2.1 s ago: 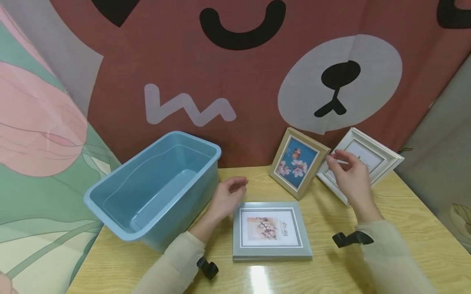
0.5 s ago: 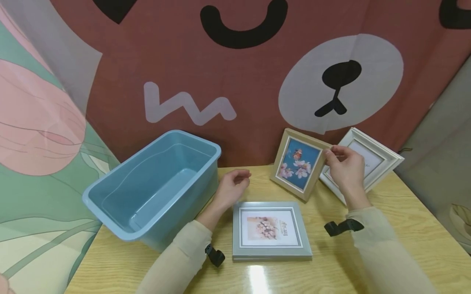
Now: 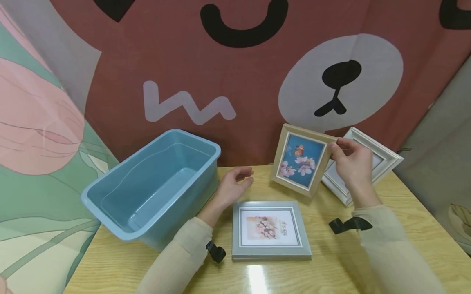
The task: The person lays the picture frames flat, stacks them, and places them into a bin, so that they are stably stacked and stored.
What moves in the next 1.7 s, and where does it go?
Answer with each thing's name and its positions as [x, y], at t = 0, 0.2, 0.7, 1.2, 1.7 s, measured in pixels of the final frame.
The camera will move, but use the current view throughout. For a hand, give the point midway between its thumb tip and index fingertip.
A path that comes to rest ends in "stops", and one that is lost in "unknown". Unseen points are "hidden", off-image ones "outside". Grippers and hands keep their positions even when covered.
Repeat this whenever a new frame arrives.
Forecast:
tan wooden picture frame with butterfly and blossom photo: [302, 161] [301, 161] [299, 162] [296, 165] [292, 168]
left hand: [254, 174] [257, 174] [263, 173] [268, 172] [269, 174]
right hand: [336, 141] [336, 139] [335, 137] [332, 137] [327, 138]

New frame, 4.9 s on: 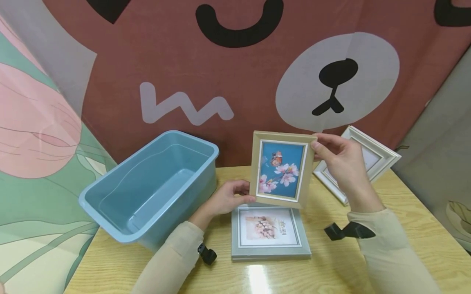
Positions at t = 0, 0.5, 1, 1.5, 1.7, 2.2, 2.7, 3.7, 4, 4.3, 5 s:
tan wooden picture frame with butterfly and blossom photo: [282, 170] [281, 172] [277, 172] [276, 174] [277, 174] [274, 176] [276, 181] [272, 189] [271, 193] [268, 198] [267, 209]
left hand: [258, 195] [252, 193] [244, 192] [241, 190] [239, 188] [234, 186] [233, 183] [229, 182] [230, 183] [230, 183] [231, 191]
right hand: [316, 139] [316, 142] [314, 145] [316, 151] [318, 153] [317, 161] [320, 174] [320, 203] [318, 210] [314, 218] [311, 234]

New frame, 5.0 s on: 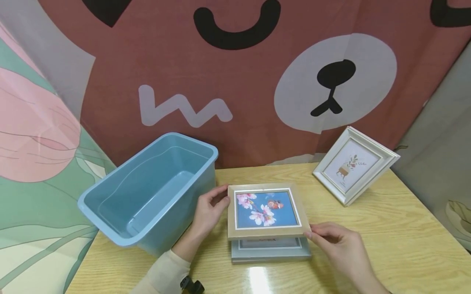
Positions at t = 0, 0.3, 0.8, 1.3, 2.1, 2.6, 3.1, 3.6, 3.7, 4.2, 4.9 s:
tan wooden picture frame with butterfly and blossom photo: [266, 210] [266, 215] [268, 221] [268, 223] stops
left hand: [231, 192] [231, 196] [233, 202] [234, 204] [234, 204] [230, 197] [235, 191] [244, 187] [245, 187] [252, 183] [259, 182]
right hand: [310, 235] [309, 240] [310, 246] [309, 249] [311, 248] [329, 219] [345, 202] [361, 187] [364, 184] [379, 176] [396, 167]

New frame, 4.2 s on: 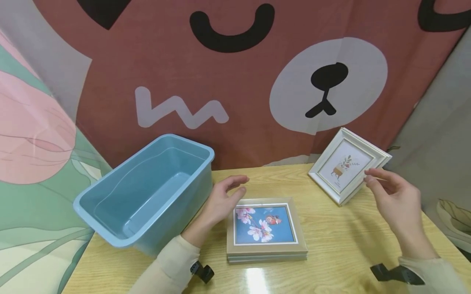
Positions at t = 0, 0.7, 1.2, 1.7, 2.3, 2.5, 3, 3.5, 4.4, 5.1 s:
white picture frame with potted plant illustration: [348, 165] [348, 165] [348, 165] [348, 165] [349, 168] [349, 167] [347, 166] [344, 165] [324, 164] [307, 169]
left hand: [248, 184] [255, 182] [258, 182] [257, 182] [256, 181] [254, 181] [254, 181] [255, 181] [265, 186] [269, 186]
right hand: [372, 175] [388, 167] [393, 160] [388, 157] [386, 156] [389, 154] [394, 148] [392, 142] [372, 134] [349, 133]

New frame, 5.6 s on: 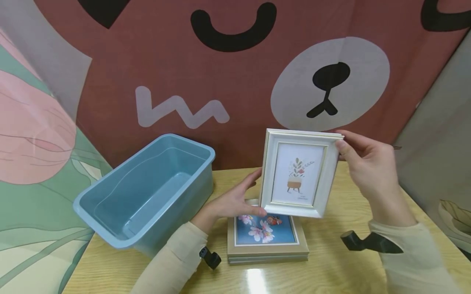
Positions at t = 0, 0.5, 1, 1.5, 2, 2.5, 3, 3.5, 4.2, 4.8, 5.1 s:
white picture frame with potted plant illustration: [299, 173] [295, 173] [292, 174] [287, 175] [285, 176] [284, 176] [285, 174] [285, 174] [284, 174] [280, 173] [278, 175]
left hand: [268, 188] [267, 190] [263, 189] [259, 187] [261, 190] [258, 190] [259, 196] [257, 206] [253, 201] [239, 192] [234, 189]
right hand: [338, 136] [333, 136] [330, 136] [324, 137] [322, 137] [321, 138] [321, 137] [321, 138] [322, 139] [325, 150] [323, 158]

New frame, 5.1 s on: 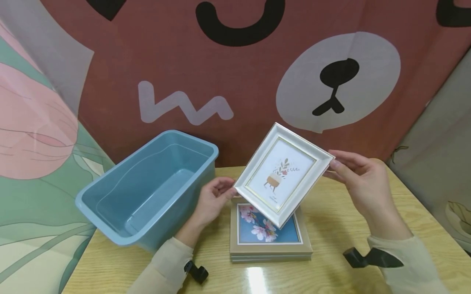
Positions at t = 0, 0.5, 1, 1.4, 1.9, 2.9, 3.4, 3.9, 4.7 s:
white picture frame with potted plant illustration: [283, 174] [279, 179] [275, 183] [272, 188] [270, 193] [270, 208] [269, 214] [269, 218] [269, 220]
left hand: [237, 187] [232, 182] [229, 178] [228, 176] [228, 176] [231, 185] [232, 191] [233, 196] [219, 200]
right hand: [330, 157] [330, 172] [328, 189] [325, 201] [319, 214] [316, 237] [316, 242] [315, 248] [314, 223]

